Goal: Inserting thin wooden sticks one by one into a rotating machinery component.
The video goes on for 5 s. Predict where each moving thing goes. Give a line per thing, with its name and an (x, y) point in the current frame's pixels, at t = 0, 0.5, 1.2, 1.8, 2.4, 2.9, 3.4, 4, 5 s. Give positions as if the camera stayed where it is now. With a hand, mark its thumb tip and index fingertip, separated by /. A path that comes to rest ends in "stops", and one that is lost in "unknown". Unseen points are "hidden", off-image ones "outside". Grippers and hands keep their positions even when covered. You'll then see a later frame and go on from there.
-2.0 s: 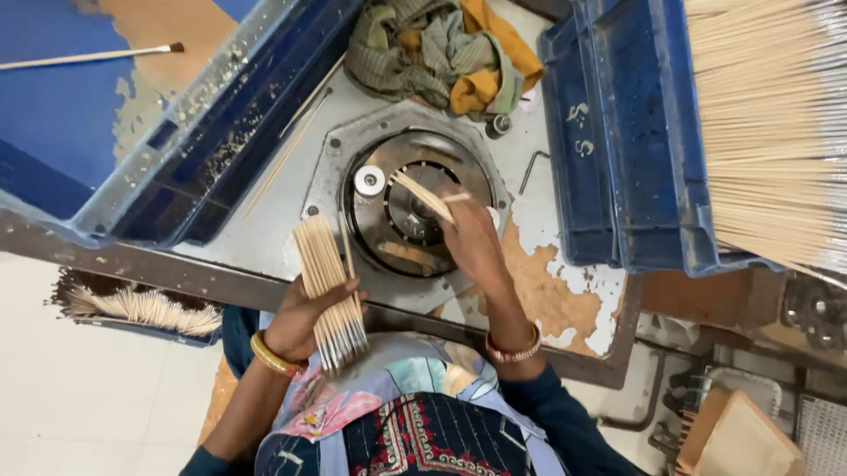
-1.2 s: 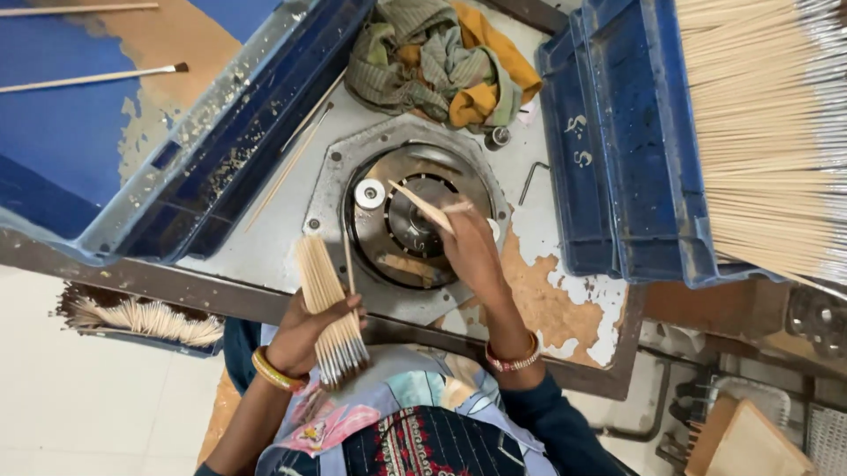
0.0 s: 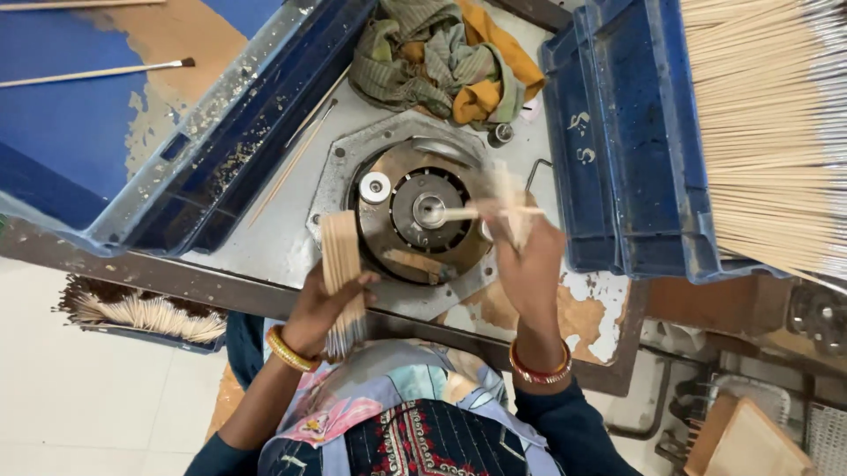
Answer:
large bundle of wooden-handled brushes: (344, 283) (339, 299) (326, 300) (338, 298) (345, 288) (337, 295) (343, 301) (355, 288) (347, 299)
small bunch of wooden-handled brushes: (511, 212) (444, 216) (430, 205) (435, 208) (466, 242) (437, 209) (438, 206) (446, 257) (433, 211)
left hand: (365, 286)/(363, 268) (363, 294)/(361, 275) (350, 298)/(346, 285) (350, 282)/(352, 272) (370, 288)/(370, 275) (358, 290)/(360, 275) (359, 288)/(359, 276) (376, 294)/(374, 268) (359, 291)/(355, 272)
right hand: (464, 234)/(457, 214) (429, 233)/(423, 211) (442, 221)/(439, 196) (453, 218)/(451, 193) (454, 258)/(437, 244) (440, 228)/(437, 207) (463, 219)/(462, 201) (438, 266)/(423, 249) (458, 227)/(453, 197)

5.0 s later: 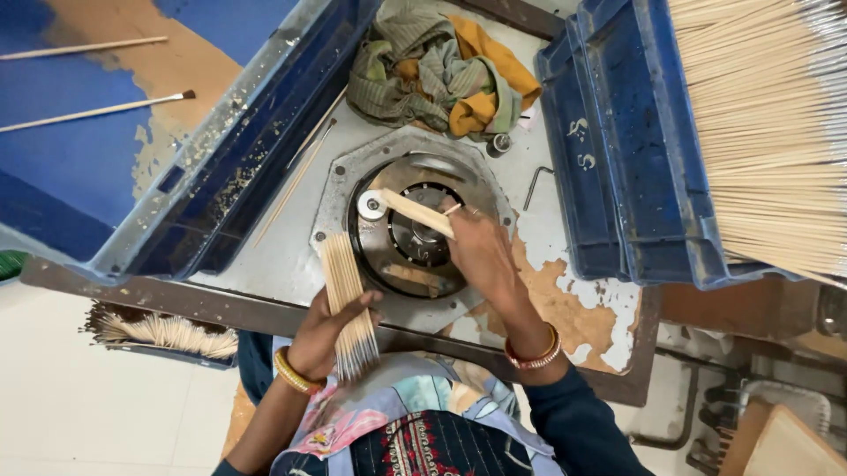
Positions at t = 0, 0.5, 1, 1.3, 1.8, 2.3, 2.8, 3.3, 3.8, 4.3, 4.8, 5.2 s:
large bundle of wooden-handled brushes: (348, 307) (349, 297) (341, 309) (350, 289) (337, 304) (350, 293) (343, 302) (354, 312) (353, 299) (333, 312) (340, 298) (339, 309)
small bunch of wooden-handled brushes: (429, 217) (403, 274) (427, 216) (403, 266) (431, 213) (477, 244) (437, 214) (433, 223) (400, 289) (429, 222) (480, 226) (438, 216)
left hand: (360, 298)/(356, 280) (374, 304)/(372, 290) (354, 299)/(357, 288) (380, 300)/(374, 286) (357, 298)/(356, 288) (373, 293)/(373, 284) (363, 299)/(364, 287) (365, 301)/(369, 291) (376, 307)/(375, 286) (351, 301)/(350, 291) (364, 294)/(367, 283) (357, 305)/(358, 288)
right hand: (455, 232)/(448, 203) (417, 276)/(408, 252) (443, 227)/(442, 206) (411, 270)/(403, 238) (444, 225)/(442, 200) (449, 266)/(436, 246) (436, 233)/(436, 206) (456, 232)/(452, 207) (420, 280)/(407, 260) (443, 233)/(442, 207) (461, 248)/(449, 231) (445, 234)/(447, 213)

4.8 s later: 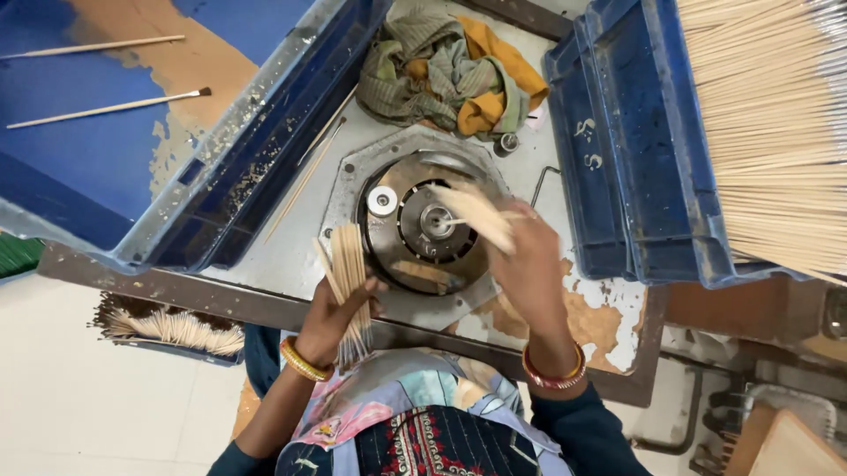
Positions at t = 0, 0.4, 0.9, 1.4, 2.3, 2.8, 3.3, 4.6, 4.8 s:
large bundle of wooden-handled brushes: (348, 294) (347, 304) (348, 296) (350, 307) (344, 304) (368, 291) (350, 299) (353, 297) (357, 305)
small bunch of wooden-handled brushes: (487, 222) (445, 213) (489, 215) (454, 220) (442, 218) (439, 277) (439, 213) (457, 225) (446, 224)
left hand: (372, 289)/(375, 279) (364, 301)/(366, 284) (372, 292)/(369, 284) (372, 298)/(366, 287) (357, 299)/(353, 279) (386, 307)/(389, 289) (364, 303)/(367, 287) (372, 292)/(375, 286) (368, 303)/(369, 285)
right hand: (469, 243)/(457, 226) (452, 231)/(455, 209) (475, 235)/(473, 216) (435, 238)/(437, 212) (454, 228)/(451, 203) (439, 285)/(424, 265) (447, 232)/(450, 207) (471, 236)/(461, 216) (456, 231)/(454, 205)

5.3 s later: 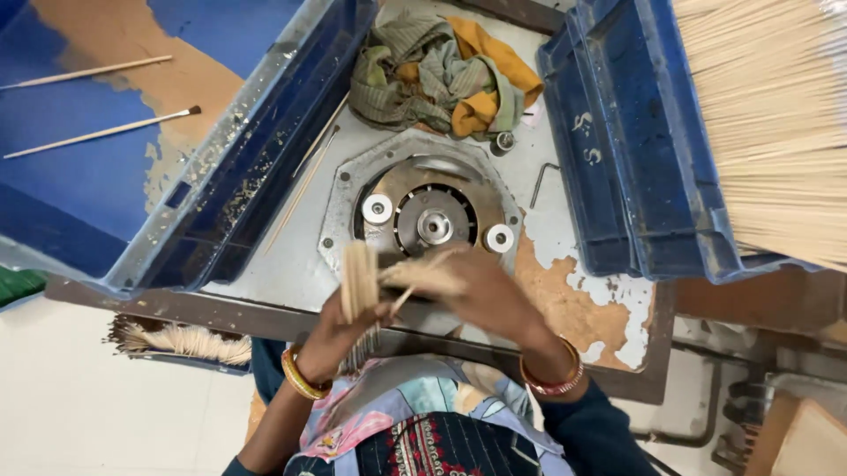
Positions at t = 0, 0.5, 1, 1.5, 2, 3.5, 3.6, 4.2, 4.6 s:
large bundle of wooden-handled brushes: (359, 301) (348, 311) (356, 307) (355, 296) (362, 315) (348, 304) (346, 304) (366, 297) (353, 318)
small bunch of wooden-handled brushes: (434, 279) (434, 220) (461, 221) (434, 252) (445, 229) (446, 228) (447, 231) (446, 274) (438, 231)
left hand: (381, 310)/(381, 288) (366, 312)/(368, 296) (372, 302)/(372, 287) (382, 316)/(380, 296) (374, 312)/(377, 298) (359, 295)/(358, 286) (356, 297)/(356, 283) (379, 311)/(380, 274) (365, 315)/(369, 302)
right hand: (437, 284)/(419, 267) (448, 233)/(446, 205) (471, 239)/(466, 223) (430, 265)/(430, 238) (456, 236)/(454, 209) (465, 241)/(467, 218) (453, 242)/(453, 212) (439, 307)/(425, 285) (445, 239)/(448, 215)

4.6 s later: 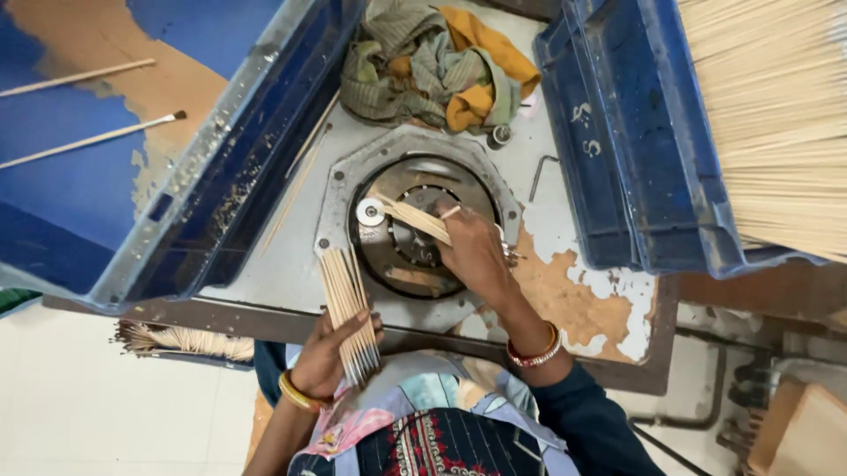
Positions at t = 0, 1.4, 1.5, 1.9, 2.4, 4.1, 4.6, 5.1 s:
large bundle of wooden-handled brushes: (349, 316) (345, 300) (352, 314) (342, 296) (353, 305) (342, 289) (312, 306) (321, 312)
small bunch of wooden-handled brushes: (431, 225) (443, 225) (437, 232) (419, 258) (441, 230) hidden hidden hidden
left hand: (362, 312)/(365, 299) (362, 299)/(363, 284) (368, 308)/(369, 294) (372, 312)/(371, 298) (369, 309)/(369, 291) (352, 288)/(354, 277) (324, 303)/(323, 289) (338, 318)/(336, 305)
right hand: (439, 232)/(442, 208) (458, 233)/(445, 210) (450, 236)/(442, 203) (420, 260)/(418, 237) (445, 234)/(443, 211) (742, 139)/(733, 129) unknown

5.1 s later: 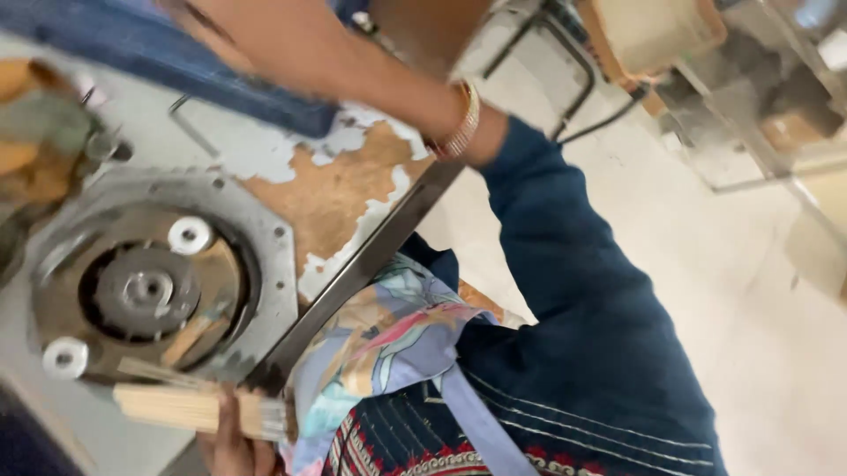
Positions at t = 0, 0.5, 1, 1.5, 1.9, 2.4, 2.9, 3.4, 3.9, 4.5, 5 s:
large bundle of wooden-handled brushes: (205, 407) (194, 359) (185, 385) (172, 359) (196, 381) (162, 402) (152, 403) (199, 393) (177, 388) (164, 390) (205, 373)
small bunch of wooden-handled brushes: hidden (200, 155) (132, 226) (170, 280) (114, 240) (146, 206) (122, 261) (127, 248) (167, 307) (140, 224) (190, 315)
left hand: (224, 395)/(217, 383) (210, 349)/(193, 333) (207, 379)/(206, 355) (202, 368)/(179, 350) (199, 377)/(201, 358) (174, 391)/(154, 372) (187, 391)/(181, 377) (204, 389)/(201, 363) (198, 386)/(177, 362) (206, 377)/(196, 367) (229, 378)/(217, 356)
right hand: (151, 64)/(133, 22) (247, 200)/(237, 201) (131, 242)/(135, 236) (189, 278)/(162, 297) (125, 246)/(123, 239) (161, 233)/(148, 242) (133, 309)/(133, 308) (163, 247)/(119, 239) (186, 303)/(154, 319) (153, 275)/(145, 277) (221, 308)/(177, 306)

